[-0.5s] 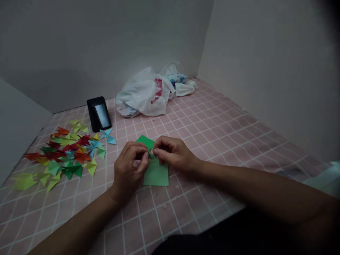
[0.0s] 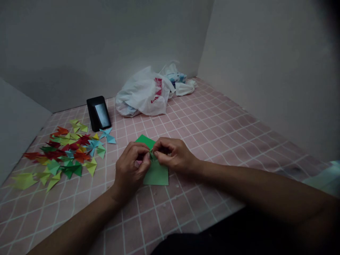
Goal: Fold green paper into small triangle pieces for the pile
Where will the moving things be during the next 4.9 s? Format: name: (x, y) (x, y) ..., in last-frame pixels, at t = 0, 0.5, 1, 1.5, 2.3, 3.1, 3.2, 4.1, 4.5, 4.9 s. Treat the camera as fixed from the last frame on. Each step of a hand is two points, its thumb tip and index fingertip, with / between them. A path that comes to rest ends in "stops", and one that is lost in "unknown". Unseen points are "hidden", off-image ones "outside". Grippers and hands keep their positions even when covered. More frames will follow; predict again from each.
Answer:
left hand: (147, 153)/(149, 155) (148, 154)/(151, 156) (147, 153)/(149, 156) (148, 154)/(150, 157) (149, 155)/(151, 158) (141, 151)/(142, 154) (142, 152)/(142, 156) (142, 150)/(142, 153) (142, 146)/(142, 146) (153, 152)/(153, 149)
right hand: (155, 154)/(156, 157) (156, 156)/(155, 159) (154, 154)/(155, 157) (158, 154)/(157, 157) (157, 155)/(156, 159) (157, 146)/(160, 145) (156, 147)/(159, 146) (156, 151)/(152, 154) (153, 152)/(158, 155) (152, 157)/(153, 161)

